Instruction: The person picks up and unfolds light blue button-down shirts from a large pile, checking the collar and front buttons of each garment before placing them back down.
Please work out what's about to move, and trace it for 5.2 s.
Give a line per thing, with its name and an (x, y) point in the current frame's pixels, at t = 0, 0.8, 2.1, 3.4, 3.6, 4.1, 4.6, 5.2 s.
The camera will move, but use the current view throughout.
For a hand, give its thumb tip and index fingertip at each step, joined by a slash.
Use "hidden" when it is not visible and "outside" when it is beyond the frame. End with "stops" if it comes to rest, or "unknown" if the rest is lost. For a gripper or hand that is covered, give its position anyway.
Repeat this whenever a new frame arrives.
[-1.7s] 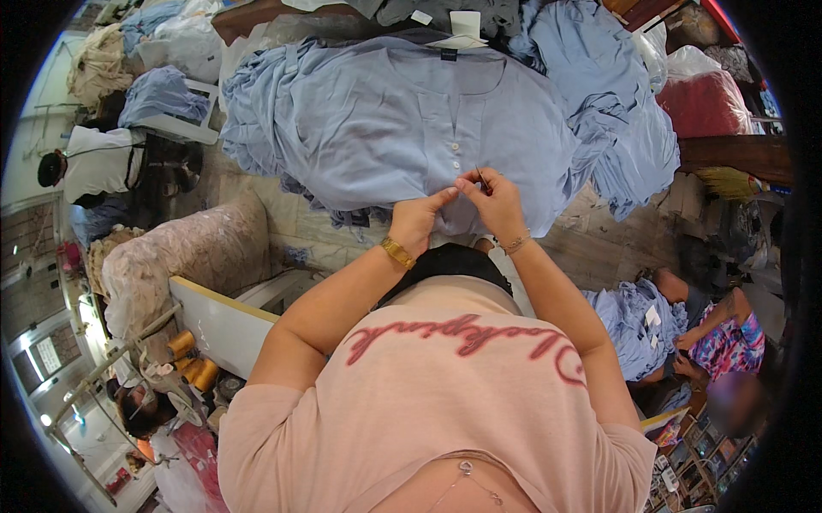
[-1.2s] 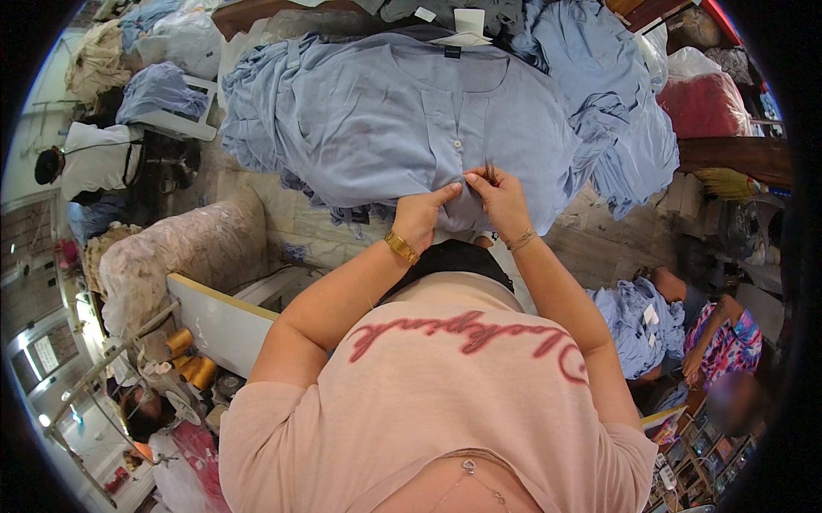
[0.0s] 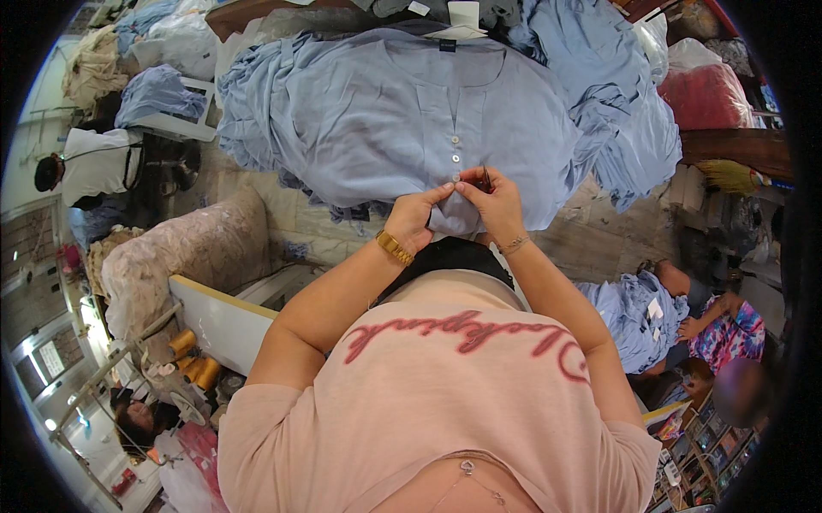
small dark thread snips: (485, 182) hidden hidden hidden hidden hidden (430, 90) (427, 86)
left hand: (449, 185)/(456, 188) (404, 184)/(403, 184) (384, 224)/(379, 233) (428, 156)/(418, 142) (385, 175)/(376, 154) (414, 80)/(406, 76) (416, 75)/(412, 77) (421, 75)/(417, 75)
right hand: (459, 185)/(462, 178) (484, 195)/(479, 181) (467, 151)/(461, 136) (481, 136)/(482, 117) (529, 140)/(537, 119) (492, 134)/(497, 114) (430, 97)/(443, 96) (429, 90)/(441, 91)

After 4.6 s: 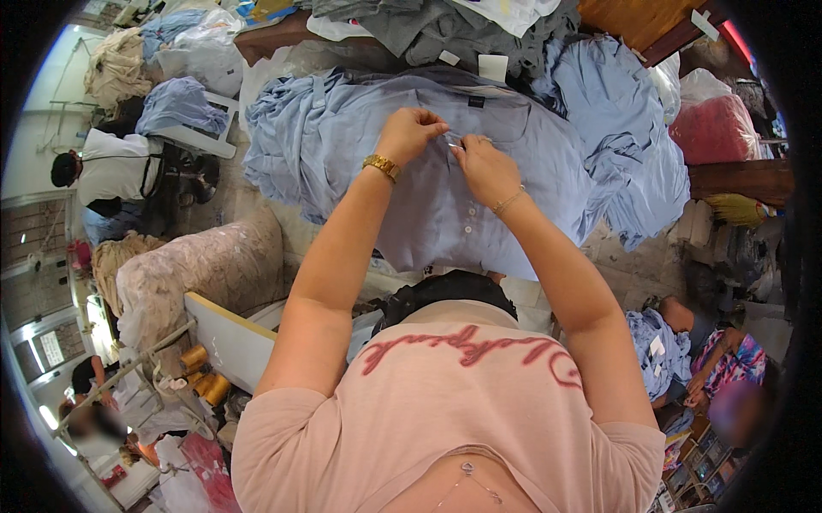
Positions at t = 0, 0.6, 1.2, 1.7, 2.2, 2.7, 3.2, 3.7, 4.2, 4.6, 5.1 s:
small dark thread snips: (457, 144) (455, 138) (480, 142) (499, 147) (518, 152) (523, 181) (542, 193) (524, 212) (512, 160) (493, 190) (479, 178)
left hand: (444, 127)/(440, 127) (449, 127)/(444, 126) (435, 142)/(439, 131) (442, 144)/(444, 131) (501, 151)/(493, 139) (489, 142)/(482, 132) (482, 173)/(481, 158) (463, 179)/(475, 175) (468, 185)/(471, 179) (467, 175)/(465, 170) (468, 173)/(466, 169)
right hand: (457, 151)/(469, 150) (456, 144)/(467, 144) (469, 147)/(474, 140) (508, 144)/(504, 143) (515, 150)/(516, 144) (512, 175)/(513, 176) (528, 186)/(525, 186) (509, 208)/(504, 210) (494, 159)/(490, 163) (490, 193)/(496, 186) (481, 185)/(487, 181)

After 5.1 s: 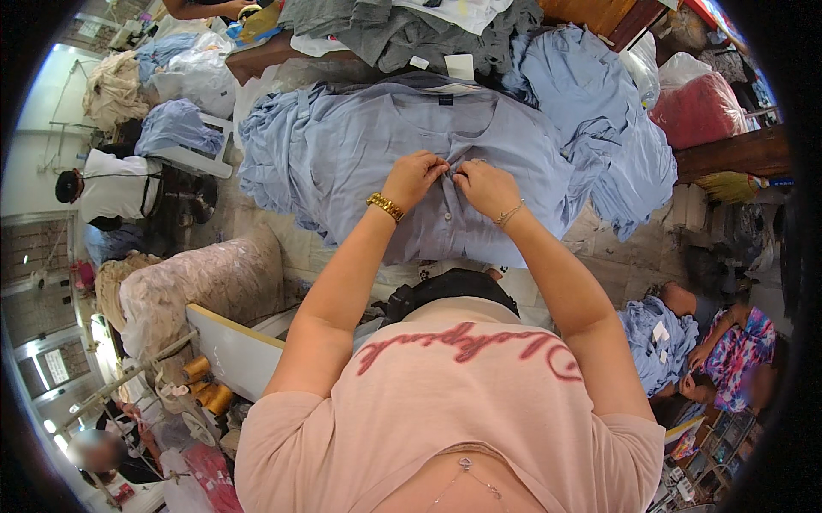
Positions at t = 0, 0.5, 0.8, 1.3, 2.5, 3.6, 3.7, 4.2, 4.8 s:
small dark thread snips: (456, 172) (455, 170) (456, 171) (455, 170) (472, 167) (476, 122) stops
left hand: (444, 167)/(442, 165) (444, 167)/(443, 164) (444, 168)/(442, 165) (445, 167)/(443, 164) (426, 151)/(429, 151) (431, 144)/(424, 147) (431, 137)/(426, 142) (447, 142)/(445, 131) (462, 154)/(455, 142)
right hand: (457, 178)/(463, 174) (457, 177)/(462, 175) (457, 176)/(462, 175) (457, 176)/(462, 174) (467, 170)/(476, 171) (473, 126)/(466, 118) (469, 128)/(463, 124) (467, 141)/(465, 137) (464, 134)/(465, 132)

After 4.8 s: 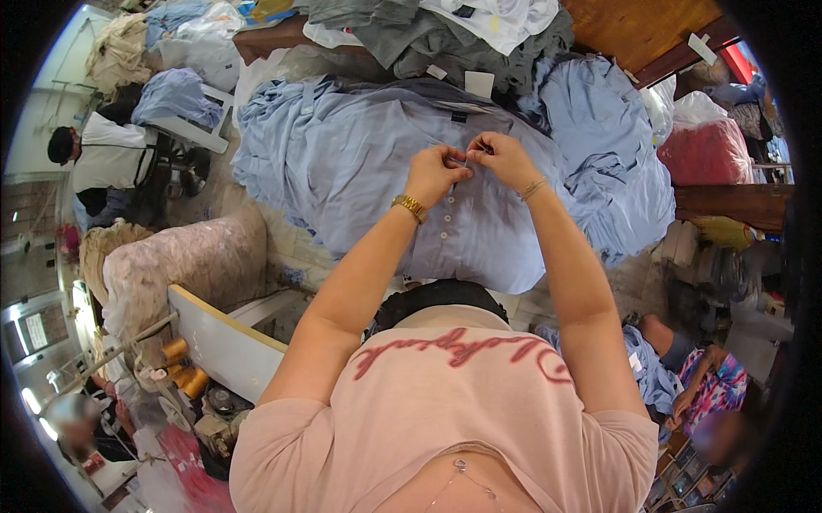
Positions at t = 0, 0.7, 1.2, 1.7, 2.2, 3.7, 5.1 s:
light blue button-front shirt: (446, 186) (443, 187) (438, 186) (438, 189) (438, 188) (431, 192) (489, 64)
small dark thread snips: (483, 147) (458, 138) (459, 140) (461, 140) (464, 141) hidden hidden
left hand: (466, 174)/(461, 160) (427, 146)/(419, 145) (423, 141)/(412, 139) (423, 141)/(423, 131) (428, 135)/(426, 138) (294, 205)/(290, 202) outside
right hand: (472, 155)/(473, 152) (451, 148)/(458, 143) (451, 150)/(458, 143) (514, 183)/(511, 176) (443, 146)/(440, 141) (567, 264)/(560, 264) (753, 212)/(750, 214)

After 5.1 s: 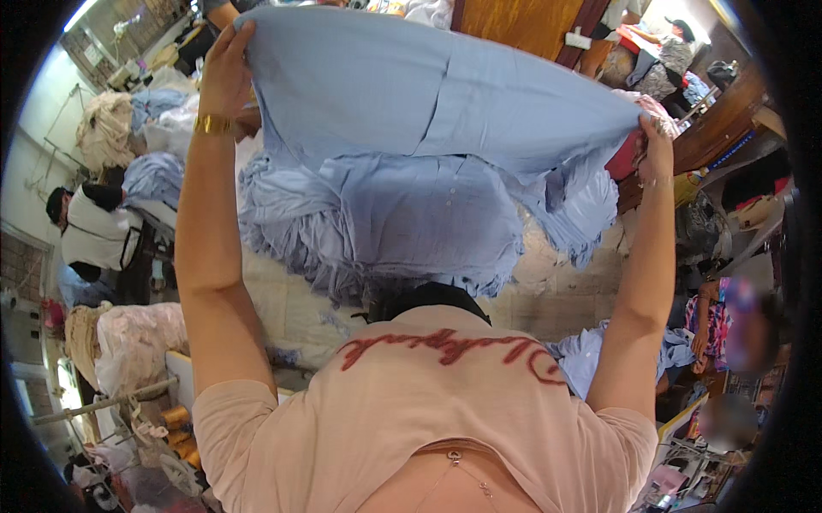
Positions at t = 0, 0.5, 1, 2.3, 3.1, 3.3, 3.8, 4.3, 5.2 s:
light blue button-front shirt: (437, 96) (485, 50) (571, 222) (547, 164) stops
small dark thread snips: hidden (738, 77) hidden hidden hidden hidden hidden hidden (525, 279)
left hand: (253, 33)/(259, 24) outside (372, 126)/(394, 107) (489, 155)/(491, 153) (616, 142)/(615, 139) (704, 171)/(715, 197) (672, 279)/(683, 280) (346, 384)/(340, 388) (344, 209)/(340, 213)
right hand: (648, 119)/(649, 123) (711, 71)/(711, 74) (714, 281)/(716, 268) (606, 239)/(603, 235) (588, 316)/(587, 319) (594, 286)/(594, 289) (523, 243)/(521, 241) (518, 258)/(515, 265) (527, 258)/(527, 267)

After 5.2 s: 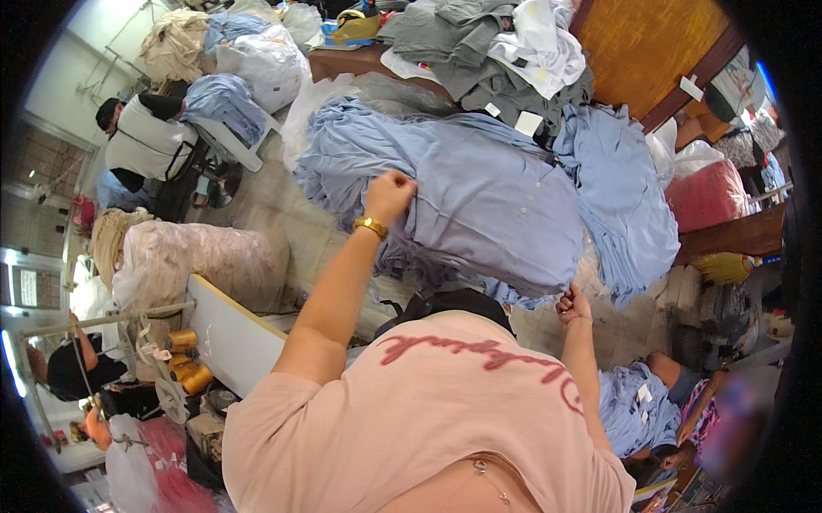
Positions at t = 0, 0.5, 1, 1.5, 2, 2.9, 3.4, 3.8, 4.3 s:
light blue button-front shirt: (475, 203) (466, 203) (480, 197) (505, 157) (536, 215) (551, 75) (520, 137) (520, 75) (509, 194)
small dark thread snips: (566, 303) (580, 310) (573, 313) hidden hidden (780, 238) (699, 281) (641, 302) (585, 317)
left hand: (413, 181)/(408, 184) (426, 196)/(417, 197) (418, 211)/(432, 212) (282, 74)/(296, 70) (321, 199)/(332, 198) outside outside outside (322, 217)/(321, 206)
right hand: (575, 283)/(573, 292) (594, 298)/(589, 304) (585, 299)/(580, 304) (626, 227)/(621, 232) (570, 278)/(564, 282) unknown

